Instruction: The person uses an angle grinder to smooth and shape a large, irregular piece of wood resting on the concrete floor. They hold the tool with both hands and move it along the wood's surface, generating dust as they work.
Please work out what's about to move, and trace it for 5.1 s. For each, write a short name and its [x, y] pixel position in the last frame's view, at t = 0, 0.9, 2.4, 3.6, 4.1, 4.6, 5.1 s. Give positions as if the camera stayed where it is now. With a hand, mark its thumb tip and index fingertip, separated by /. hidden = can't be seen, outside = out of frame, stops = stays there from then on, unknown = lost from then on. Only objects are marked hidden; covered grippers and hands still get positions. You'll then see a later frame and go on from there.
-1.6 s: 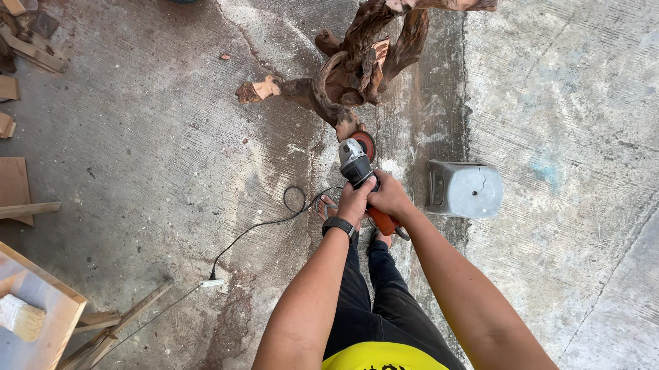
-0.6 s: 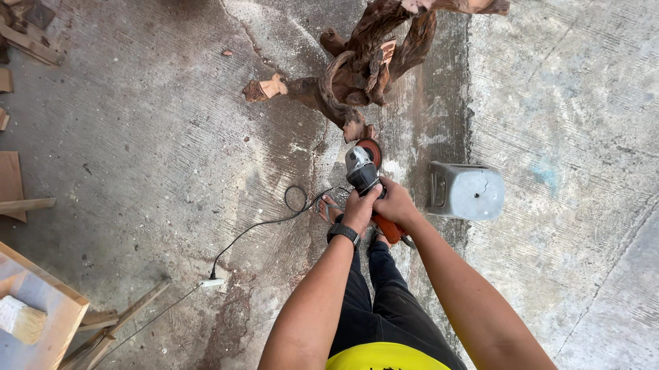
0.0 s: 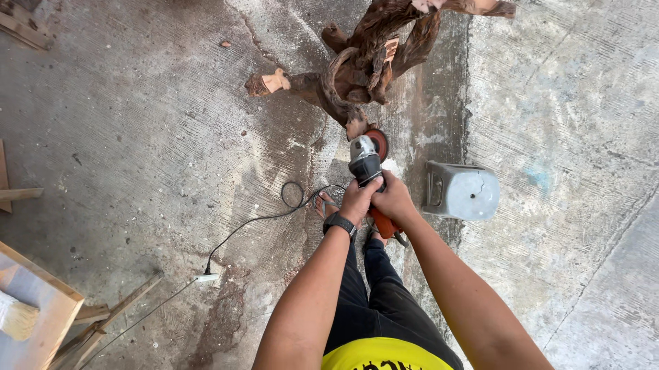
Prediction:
orange and black angle grinder: [371, 180] [363, 185] [359, 173] [371, 169] [371, 178] [380, 195] [376, 190]
left hand: [385, 177]/[375, 180] [372, 182]/[369, 186] [365, 172]/[365, 177] [391, 172]/[372, 169] [391, 177]/[376, 178] [397, 195]/[384, 197] [389, 189]/[382, 191]
right hand: [370, 186]/[374, 174] [361, 190]/[367, 184] [354, 181]/[363, 176] [368, 179]/[370, 163] [366, 188]/[372, 169] [374, 207]/[375, 189] [372, 200]/[380, 180]

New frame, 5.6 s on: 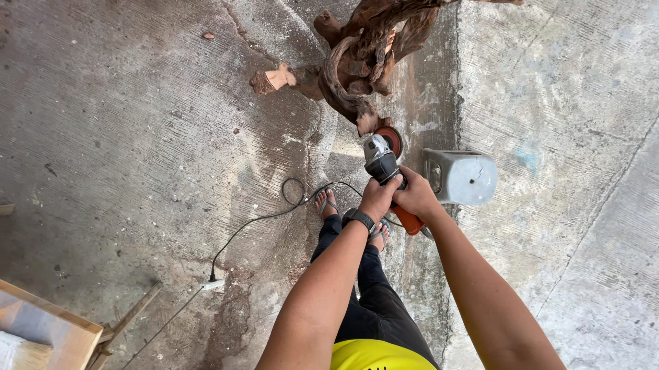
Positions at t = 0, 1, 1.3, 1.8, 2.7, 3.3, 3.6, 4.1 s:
orange and black angle grinder: [388, 176] [381, 175] [380, 164] [381, 178] [383, 171] [376, 170] [381, 171] [418, 213]
left hand: [403, 174]/[391, 177] [389, 175]/[388, 180] [391, 163]/[387, 168] [392, 179]/[391, 183] [396, 176]/[386, 175] [387, 170]/[383, 175] [393, 173]/[387, 176] [398, 201]/[384, 198]
right hand: [393, 178]/[390, 170] [381, 177]/[385, 180] [382, 167]/[384, 169] [382, 185]/[386, 178] [374, 178]/[386, 172] [378, 176]/[381, 173] [383, 178]/[385, 173] [402, 225]/[410, 214]

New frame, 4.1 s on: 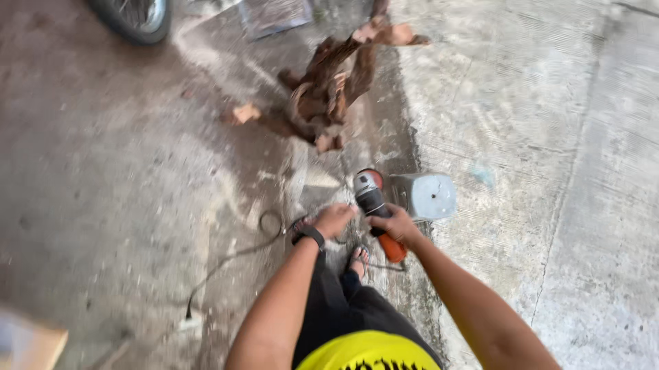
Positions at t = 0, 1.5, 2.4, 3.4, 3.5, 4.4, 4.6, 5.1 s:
orange and black angle grinder: [376, 212] [374, 244] [332, 186] [338, 189] [340, 182] stops
left hand: [358, 204]/[348, 207] [281, 338]/[281, 349] [338, 191]/[343, 198] [347, 194]/[348, 197] [350, 190]/[349, 191] [342, 187]/[347, 194] [347, 184]/[349, 190] [348, 186]/[350, 190]
right hand: [362, 222]/[370, 215] [364, 262]/[374, 244] [327, 198]/[334, 190] [327, 198]/[339, 191] [329, 193]/[343, 185] [322, 194]/[334, 187] [326, 189]/[339, 182] [326, 189]/[339, 182]

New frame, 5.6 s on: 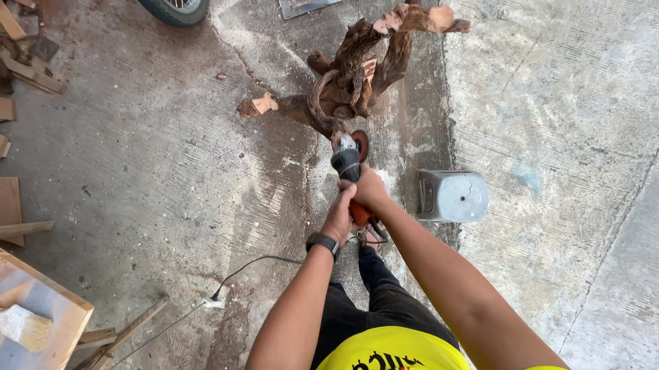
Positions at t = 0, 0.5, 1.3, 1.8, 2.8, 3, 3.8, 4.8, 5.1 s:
orange and black angle grinder: [350, 175] [359, 185] [364, 181] [366, 187] [342, 192] [343, 186] [351, 168] [352, 177] [350, 170]
left hand: [357, 183]/[361, 185] [369, 195]/[368, 193] [384, 196]/[358, 186] [386, 200]/[360, 187] [332, 196]/[348, 203] [333, 189]/[349, 192] [343, 167]/[361, 175] [345, 180]/[365, 192] [342, 168]/[362, 181]
right hand: [334, 185]/[353, 176] [343, 193]/[357, 185] [350, 188]/[358, 180] [356, 195]/[363, 183] [329, 203]/[347, 191] [331, 195]/[348, 188] [339, 173]/[354, 169] [337, 185]/[355, 177] [336, 174]/[354, 169]

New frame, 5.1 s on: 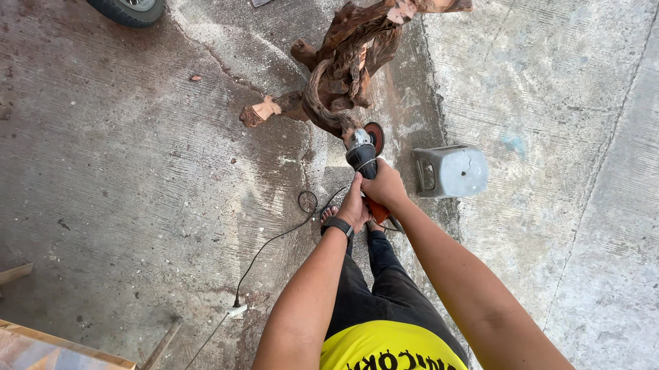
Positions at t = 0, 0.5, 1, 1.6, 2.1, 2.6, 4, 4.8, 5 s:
orange and black angle grinder: [367, 170] [366, 187] [365, 170] [366, 183] [365, 167] [366, 176] [390, 179] [391, 179] [387, 188]
left hand: [359, 169]/[379, 179] [362, 191]/[378, 196] [358, 172]/[374, 180] [361, 191]/[378, 199] [359, 167]/[374, 176] [362, 180]/[377, 188] [392, 185]/[387, 182] [399, 185]/[387, 181] [395, 193]/[382, 188]
right hand: [355, 177]/[371, 168] [358, 198]/[370, 180] [355, 177]/[369, 169] [358, 194]/[375, 179] [356, 172]/[370, 167] [355, 184]/[370, 178] [378, 187]/[389, 169] [381, 190]/[389, 168] [377, 201]/[384, 178]

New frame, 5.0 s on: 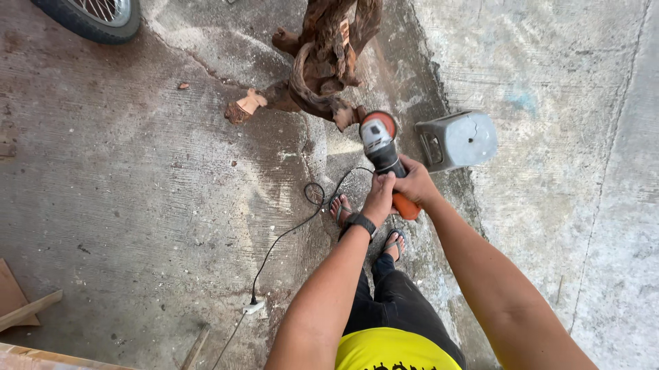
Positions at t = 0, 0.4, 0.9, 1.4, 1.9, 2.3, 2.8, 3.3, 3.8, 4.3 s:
orange and black angle grinder: [387, 163] [381, 162] [393, 160] [382, 143] [382, 169] [364, 167] [369, 149] [355, 166] [357, 158] [377, 156]
left hand: [396, 167]/[382, 166] [391, 165]/[375, 164] [404, 164]/[384, 160] [395, 152]/[381, 144] [383, 172]/[389, 175] [366, 157]/[376, 165] [375, 145]/[373, 152] [375, 160]/[371, 166] [375, 158]/[368, 162] [394, 156]/[382, 159]
right hand: [378, 179]/[383, 154] [372, 178]/[377, 152] [381, 172]/[387, 153] [371, 159]/[376, 141] [373, 189]/[387, 162] [354, 175]/[368, 151] [360, 161]/[375, 142] [352, 181]/[362, 158] [354, 170]/[365, 161] [370, 173]/[385, 144]

